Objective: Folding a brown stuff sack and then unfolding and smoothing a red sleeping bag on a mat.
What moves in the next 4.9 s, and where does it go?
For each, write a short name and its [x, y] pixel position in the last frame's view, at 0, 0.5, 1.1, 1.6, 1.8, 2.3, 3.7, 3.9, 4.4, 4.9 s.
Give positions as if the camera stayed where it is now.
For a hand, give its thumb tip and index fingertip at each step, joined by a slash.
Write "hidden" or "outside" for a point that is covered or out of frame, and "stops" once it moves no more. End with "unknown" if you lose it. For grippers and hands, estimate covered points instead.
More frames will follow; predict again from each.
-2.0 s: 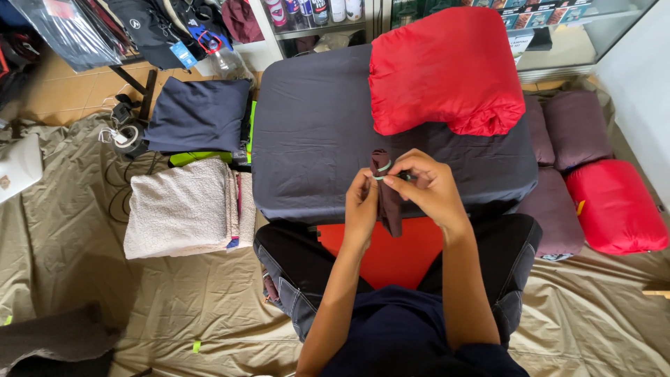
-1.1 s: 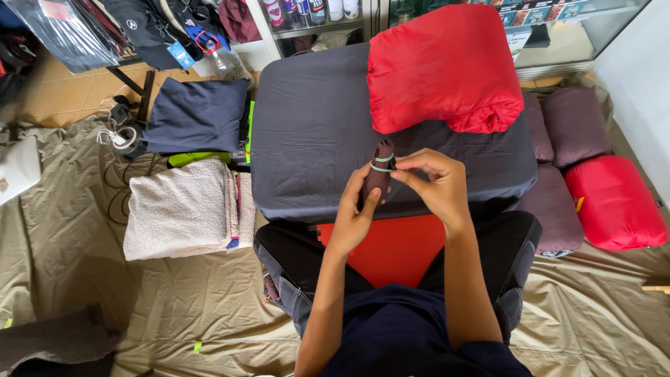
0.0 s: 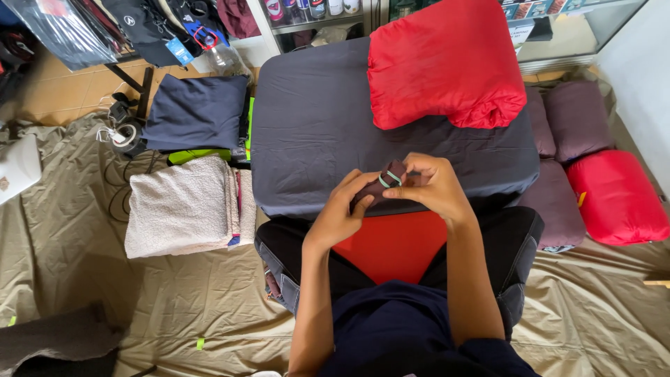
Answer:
rolled brown stuff sack: [379, 185] [386, 165] [373, 168] [374, 173] [369, 172] [241, 216] hidden hidden hidden hidden
red sleeping bag: [445, 64] [445, 64] [445, 64] [445, 64] [445, 64] [445, 64] [445, 64] [445, 64] [445, 64] [457, 44]
left hand: [371, 194]/[385, 176] [382, 179]/[383, 152] [370, 179]/[371, 152] [372, 185]/[371, 161] [367, 183]/[364, 160] [248, 229]/[237, 226] [304, 316]/[299, 318] [257, 282]/[258, 285] [348, 157]/[344, 141] [446, 106]/[430, 69]
right hand: [381, 195]/[400, 183] [405, 148]/[407, 152] [386, 153]/[388, 155] [389, 156]/[392, 139] [377, 159]/[387, 147] [398, 158]/[401, 150] [416, 187]/[415, 178] [417, 185]/[417, 176] [470, 150]/[491, 130] [495, 100]/[518, 86]

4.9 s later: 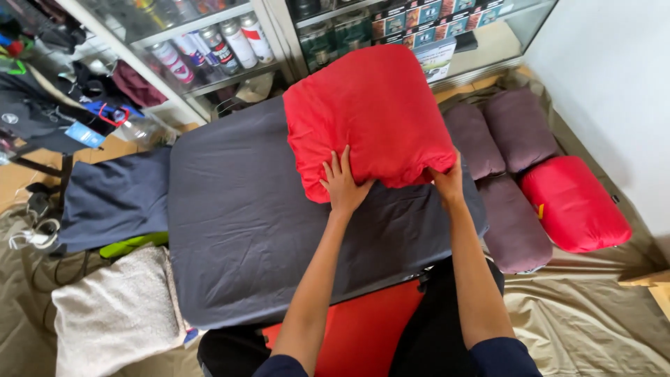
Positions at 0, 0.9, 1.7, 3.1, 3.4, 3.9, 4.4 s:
red sleeping bag: [366, 120] [360, 157] [283, 207] [304, 232] [314, 233] [310, 223] [313, 223]
left hand: [374, 181]/[347, 145] [338, 215]/[353, 203] [214, 247]/[197, 244] [246, 255]/[249, 254] [237, 232]/[233, 232] [289, 234]/[268, 215] [336, 298]/[304, 246]
right hand: [425, 162]/[445, 144] [362, 202]/[344, 173] [266, 277]/[253, 255] [360, 237]/[380, 199] [361, 262]/[376, 236] [377, 266]/[419, 238] [356, 259]/[382, 223]

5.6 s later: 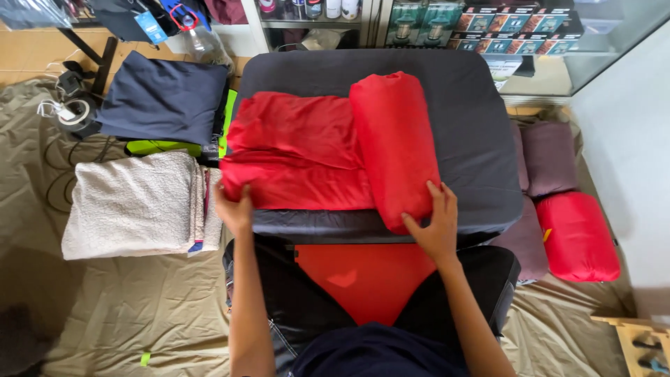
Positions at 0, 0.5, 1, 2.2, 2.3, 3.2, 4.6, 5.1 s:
red sleeping bag: [351, 152] [341, 149] [366, 149] [387, 153] [389, 153] [388, 149] [384, 145] [381, 138]
left hand: [249, 186]/[226, 178] [324, 189]/[318, 164] [332, 192]/[325, 174] [332, 193]/[327, 174] [332, 193]/[327, 174] [360, 129]/[361, 105] [277, 110]/[268, 119] [229, 88]/[232, 93]
right hand: [404, 216]/[428, 183] [364, 212]/[369, 190] [537, 189]/[546, 191] [439, 131]/[443, 121] [440, 117]/[442, 104] [470, 133]/[494, 118] [459, 120]/[492, 118] [499, 107]/[512, 102]

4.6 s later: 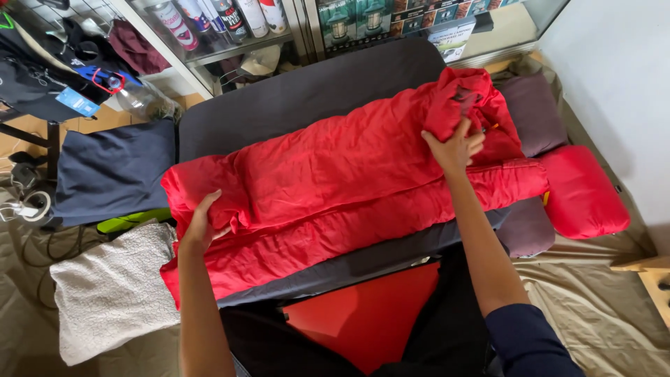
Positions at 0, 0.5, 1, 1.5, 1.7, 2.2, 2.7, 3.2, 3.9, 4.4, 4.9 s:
red sleeping bag: [345, 188] [341, 179] [340, 150] [340, 157] [337, 164] [331, 187] [334, 200] [337, 196] [334, 195] [339, 184] [339, 199]
left hand: [218, 185]/[217, 189] [164, 170]/[170, 174] [278, 169]/[283, 157] [253, 218]/[243, 203] [252, 240]/[245, 223] [252, 308]/[250, 303] [326, 282]/[321, 268] [273, 280]/[263, 272] [244, 290]/[243, 280] [248, 297]/[233, 286] [221, 358]/[219, 336]
right hand: [421, 131]/[457, 118] [461, 104]/[474, 92] [363, 142]/[363, 124] [447, 149]/[441, 138] [440, 188]/[436, 174] [463, 241]/[464, 225] [362, 276]/[361, 263] [426, 238]/[434, 224] [441, 208]/[442, 204] [441, 183]/[432, 169] [484, 273]/[485, 253]

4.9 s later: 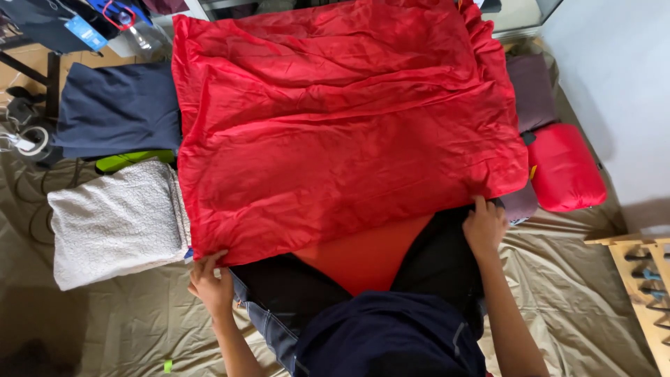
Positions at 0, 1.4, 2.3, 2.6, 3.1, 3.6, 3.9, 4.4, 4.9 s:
red sleeping bag: [348, 126] [349, 123] [350, 128] [349, 125] [338, 123] [341, 124] [345, 127] [339, 129] [352, 109]
left hand: [223, 269]/[223, 249] [201, 239]/[198, 240] [249, 230]/[225, 221] [250, 227]/[231, 216] [392, 160]/[395, 138] [265, 111]/[269, 107] [195, 178]/[173, 180] [326, 135]/[323, 119] [420, 145]/[438, 129]
right hand: [473, 212]/[475, 195] [511, 160]/[516, 155] [333, 195]/[332, 187] [321, 223]/[321, 215] [468, 186]/[465, 186] [454, 186]/[449, 186] [454, 188]/[450, 189] [465, 155]/[477, 136] [456, 153]/[458, 149]

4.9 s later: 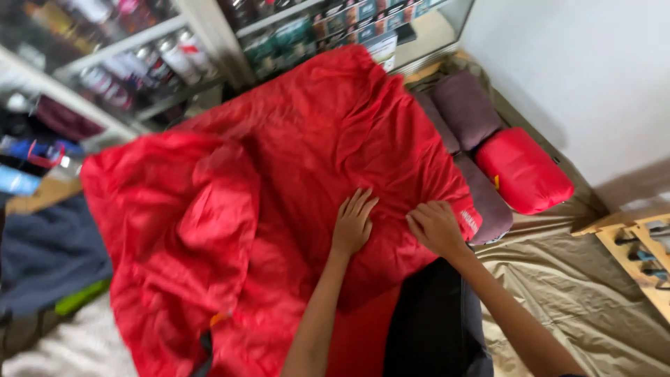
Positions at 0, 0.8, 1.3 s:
red sleeping bag: [283, 209] [285, 199] [289, 183]
left hand: [366, 218]/[377, 198] [390, 177]/[395, 164] [355, 112]/[356, 99]
right hand: [403, 218]/[404, 212] [410, 185]/[420, 162] [415, 182]/[424, 159]

